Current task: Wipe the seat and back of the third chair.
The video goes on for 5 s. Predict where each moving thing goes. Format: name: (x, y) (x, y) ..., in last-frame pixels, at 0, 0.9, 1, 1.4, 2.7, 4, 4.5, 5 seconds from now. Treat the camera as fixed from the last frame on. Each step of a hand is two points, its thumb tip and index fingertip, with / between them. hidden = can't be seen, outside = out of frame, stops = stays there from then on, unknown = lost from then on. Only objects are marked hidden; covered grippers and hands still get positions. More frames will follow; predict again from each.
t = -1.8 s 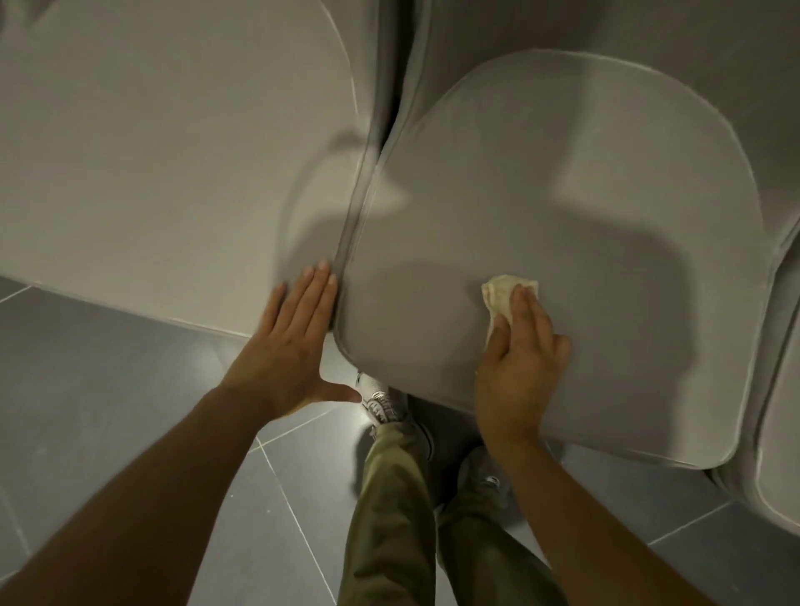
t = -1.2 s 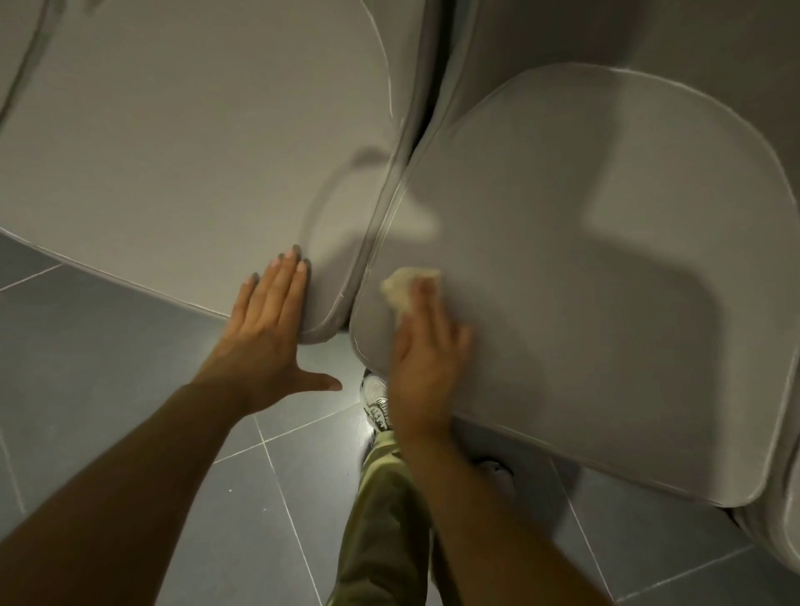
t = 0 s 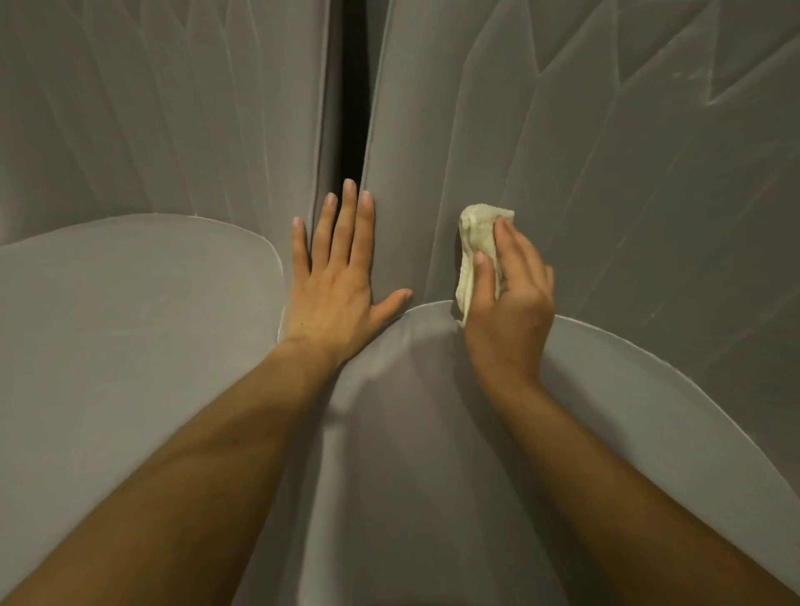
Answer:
small pale yellow cloth: (479, 244) (475, 75) (477, 1) (467, 142) outside outside outside outside
left hand: (414, 281)/(353, 189) (425, 247)/(365, 129) (442, 225)/(371, 88) (446, 228)/(376, 65) (522, 75)/outside (539, 41)/outside (536, 40)/outside (553, 39)/outside
right hand: (487, 257)/(501, 226) (479, 111)/(508, 50) (475, 48)/outside (471, 171)/(489, 120) outside outside outside outside

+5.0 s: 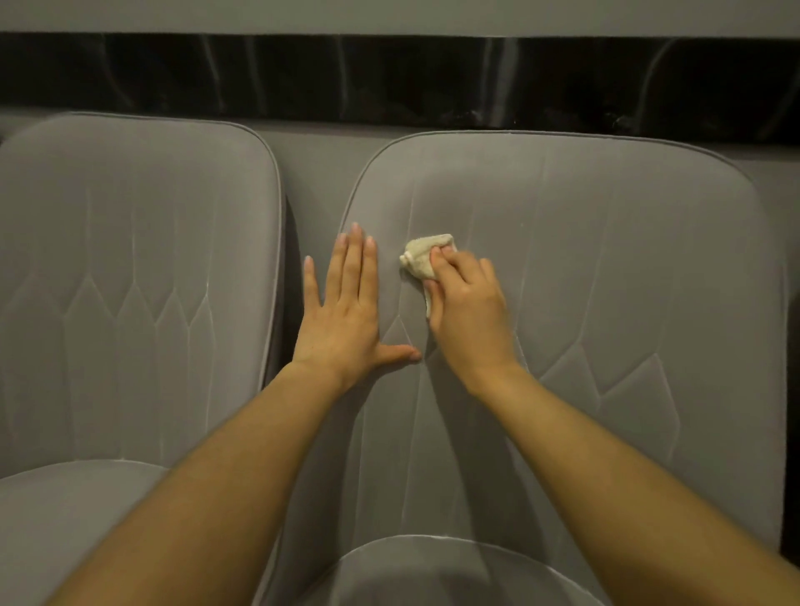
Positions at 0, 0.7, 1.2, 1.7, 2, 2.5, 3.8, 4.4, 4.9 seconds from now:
small pale yellow cloth: (424, 259) (433, 262) (454, 224) (456, 251) (415, 391) (407, 397) (443, 429) (441, 441) (445, 428)
left hand: (426, 347)/(360, 234) (432, 353)/(375, 244) (429, 364)/(370, 256) (406, 419)/(349, 317) (398, 429)/(355, 327) (383, 450)/(345, 361) (414, 450)/(384, 357) (406, 466)/(389, 371) (409, 472)/(393, 375)
right hand: (430, 285)/(433, 257) (443, 286)/(447, 261) (460, 253)/(465, 224) (458, 280)/(465, 252) (420, 420)/(424, 387) (407, 423)/(413, 389) (448, 471)/(451, 423) (448, 481)/(452, 437) (455, 473)/(455, 424)

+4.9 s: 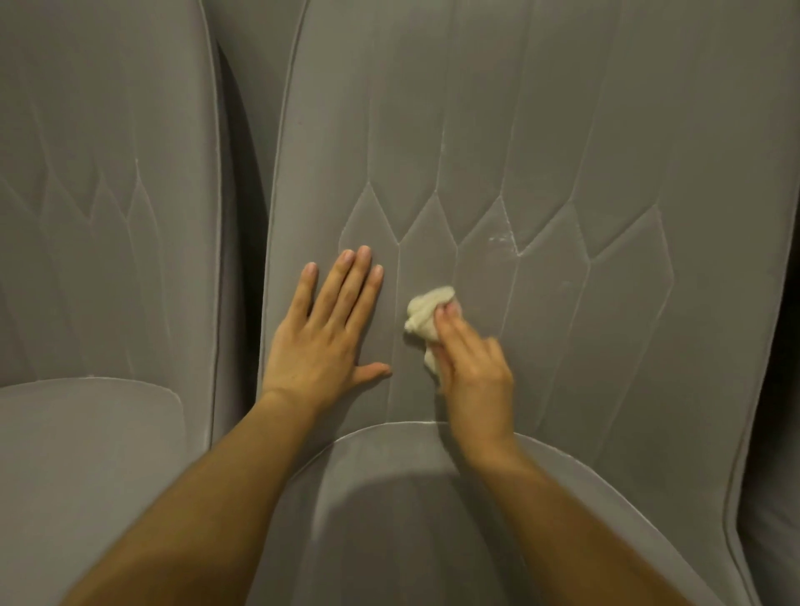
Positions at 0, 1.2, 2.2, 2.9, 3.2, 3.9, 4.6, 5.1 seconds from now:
small pale yellow cloth: (428, 316) (490, 101) (478, 142) outside (484, 70) (515, 109) (548, 143) (514, 233)
left hand: (392, 359)/(368, 255) (448, 273)/(408, 127) (451, 244)/(393, 82) (490, 218)/(440, 50) (492, 220)/(442, 53) (494, 217)/(442, 51) (490, 222)/(442, 67) (470, 285)/(433, 145)
right hand: (439, 360)/(438, 309) (498, 147)/(508, 97) (492, 173)/(499, 124) outside (500, 98)/(499, 64) (532, 132)/(531, 104) (562, 168)/(564, 139) (527, 279)/(535, 232)

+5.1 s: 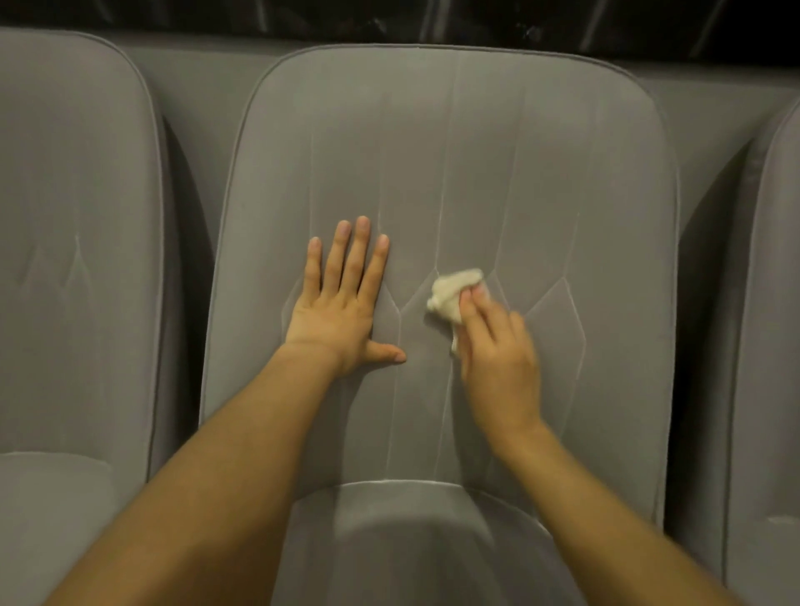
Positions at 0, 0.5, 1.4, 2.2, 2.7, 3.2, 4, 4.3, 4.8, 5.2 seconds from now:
small pale yellow cloth: (451, 296) (469, 255) (419, 430) (497, 302) (462, 444) (451, 440) (473, 297) (528, 112) (584, 68) (560, 165)
left hand: (412, 347)/(368, 224) (397, 385)/(357, 282) (392, 400)/(359, 297) (414, 428)/(409, 296) (440, 416)/(422, 298) (435, 426)/(427, 300) (459, 332)/(438, 183) (482, 291)/(457, 137) (555, 248)/(497, 93) (549, 261)/(507, 101)
right hand: (466, 338)/(470, 296) (476, 289)/(486, 251) (432, 480)/(433, 424) (506, 333)/(519, 290) (481, 493)/(471, 431) (466, 492)/(457, 433) (489, 332)/(489, 282) (546, 124)/(558, 72) (601, 80)/(596, 55) (568, 189)/(572, 153)

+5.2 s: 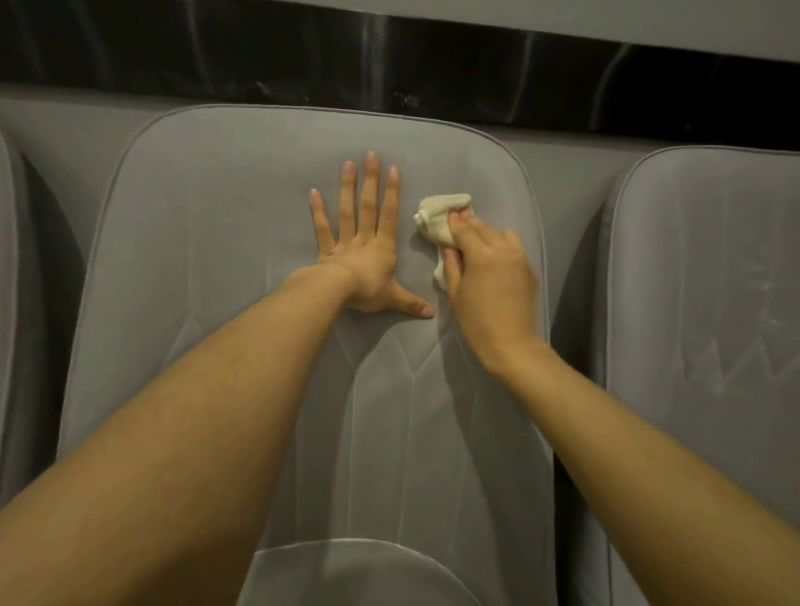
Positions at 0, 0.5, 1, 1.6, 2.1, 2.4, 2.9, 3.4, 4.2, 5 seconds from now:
small pale yellow cloth: (439, 221) (472, 201) (488, 244) (494, 292) (465, 244) (438, 327) (478, 370) (453, 394) (352, 512) (429, 540)
left hand: (438, 310)/(385, 164) (439, 311)/(386, 167) (437, 313)/(386, 173) (420, 375)/(371, 239) (410, 392)/(358, 263) (408, 392)/(359, 264) (395, 406)/(348, 280) (356, 479)/(315, 359) (348, 494)/(314, 368) (321, 522)/(312, 384)
right hand: (447, 244)/(449, 210) (476, 217)/(480, 192) (485, 270)/(501, 234) (500, 317)/(510, 288) (469, 265)/(480, 243) (453, 360)/(455, 329) (479, 395)/(493, 366) (454, 421)/(467, 395) (360, 537)/(360, 510) (447, 575)/(441, 529)

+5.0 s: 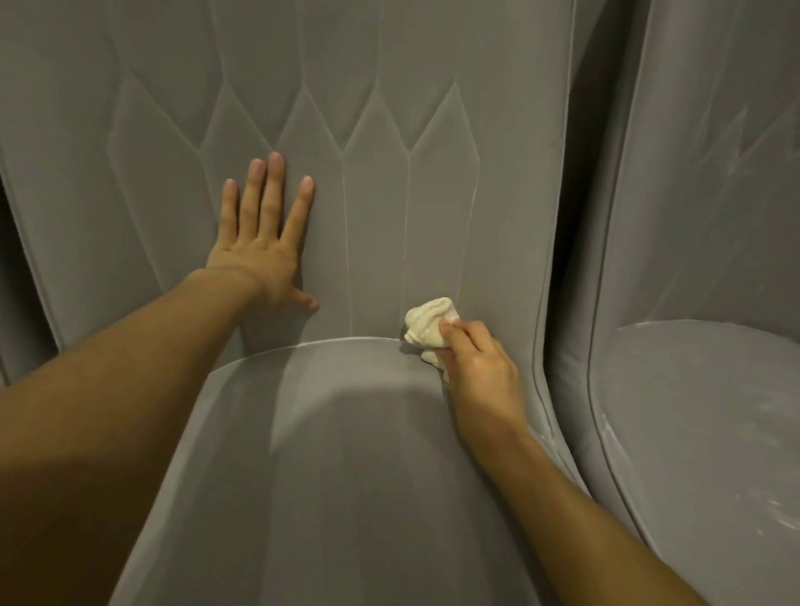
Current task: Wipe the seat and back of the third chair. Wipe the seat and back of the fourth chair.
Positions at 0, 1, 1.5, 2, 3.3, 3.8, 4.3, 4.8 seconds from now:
small pale yellow cloth: (429, 325) outside outside outside outside (734, 376) (696, 349) (644, 322)
left hand: (326, 313)/(297, 168) (362, 475)/(378, 325) (616, 482)/(571, 355) outside/(740, 402) outside/(686, 362) (798, 501)/(666, 359) (799, 458)/(625, 373) (787, 464)/(640, 357)
right hand: (445, 349)/(439, 316) outside outside outside outside (772, 399)/(742, 382) (723, 367)/(703, 352) (657, 321)/(646, 318)

